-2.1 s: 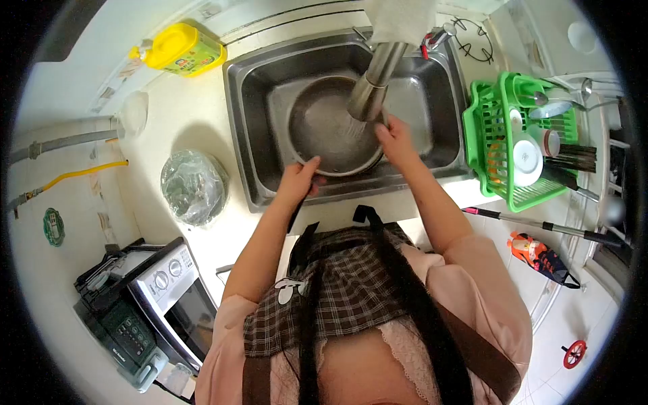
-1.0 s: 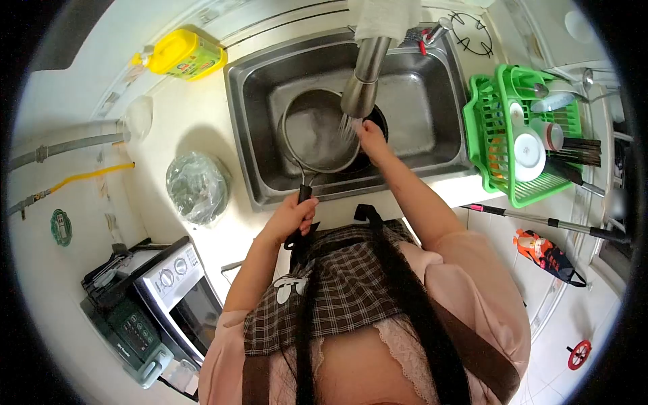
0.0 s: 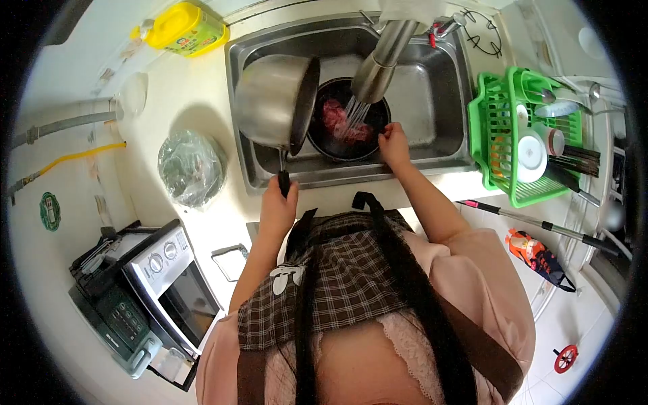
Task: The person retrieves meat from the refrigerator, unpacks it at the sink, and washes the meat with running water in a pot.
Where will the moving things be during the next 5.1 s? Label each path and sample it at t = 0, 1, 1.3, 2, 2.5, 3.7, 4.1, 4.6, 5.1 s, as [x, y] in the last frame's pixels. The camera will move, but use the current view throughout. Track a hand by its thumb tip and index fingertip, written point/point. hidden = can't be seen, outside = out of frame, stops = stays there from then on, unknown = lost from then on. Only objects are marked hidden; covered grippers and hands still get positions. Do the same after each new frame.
steel saucepan with black handle: [278, 103] [238, 126] [231, 127] [241, 123] [245, 121] [251, 121] stops
left hand: [295, 183]/[284, 181] [270, 203]/[268, 206] [268, 205]/[266, 207] [272, 202]/[270, 206] [274, 198]/[274, 203] stops
right hand: [382, 135]/[388, 129] [346, 145]/[341, 131] [347, 140]/[346, 130] [339, 142]/[335, 142] [329, 128]/[332, 118] [349, 129]/[350, 118] [353, 126]/[357, 120] [348, 126]/[354, 123] [345, 127]/[352, 122]

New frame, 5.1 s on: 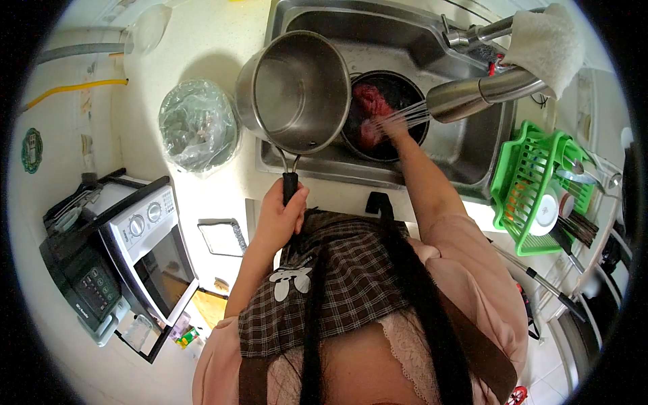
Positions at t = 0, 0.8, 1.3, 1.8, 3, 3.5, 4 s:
right hand: [374, 120]/[381, 117] [374, 139]/[382, 125] [374, 139]/[374, 127] [373, 133]/[378, 124] [399, 112]/[401, 106] [371, 122]/[379, 109] [368, 119]/[377, 114]

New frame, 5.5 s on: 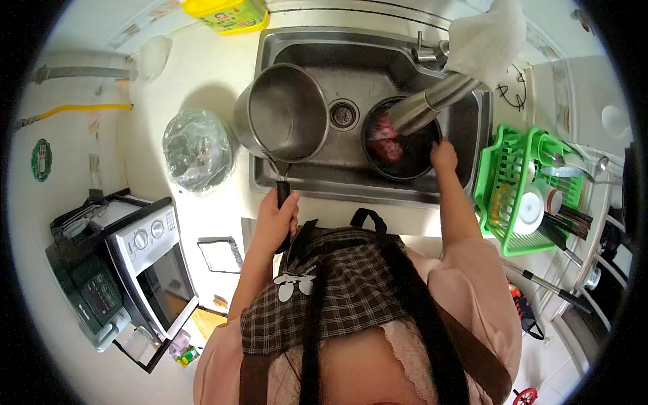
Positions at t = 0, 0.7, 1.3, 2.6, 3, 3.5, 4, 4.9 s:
steel saucepan with black handle: [283, 113] [293, 122] [288, 152] [192, 225] [200, 253] hidden hidden hidden
black pot: [401, 140] [424, 144] [424, 144] hidden hidden hidden hidden hidden
left hand: [297, 194]/[292, 201] [311, 200]/[306, 209] [300, 231]/[284, 222] [380, 322]/[382, 319] [369, 340]/[371, 338] [356, 364]/[357, 362] [361, 378]/[362, 376] outside
right hand: [434, 143]/[440, 143] [365, 152]/[369, 145] [294, 188]/[277, 200] [204, 219]/[215, 222] [197, 261]/[194, 249] [289, 332]/[287, 327] [289, 369]/[288, 365] [321, 393]/[320, 390]

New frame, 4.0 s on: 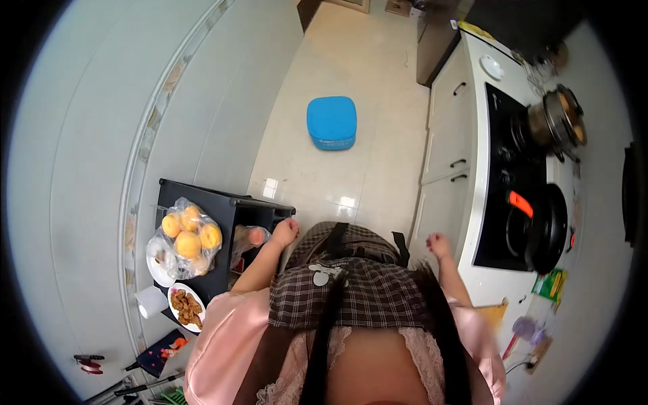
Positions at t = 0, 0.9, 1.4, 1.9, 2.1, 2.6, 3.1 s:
blue stool: [332, 122] [332, 122] [332, 122] [332, 122] [332, 122] [322, 119] [335, 74]
left hand: [298, 226]/[296, 227] [181, 69]/[162, 65] [186, 80]/[167, 76] [209, 17]/[204, 2] [213, 6]/outside [203, 11]/outside [207, 5]/outside
right hand: [430, 234]/[429, 240] [391, 123]/[393, 130] [372, 97]/[377, 101] [363, 85]/[367, 89] [360, 86]/[359, 86] [344, 94]/[347, 96] [328, 53]/[331, 53]

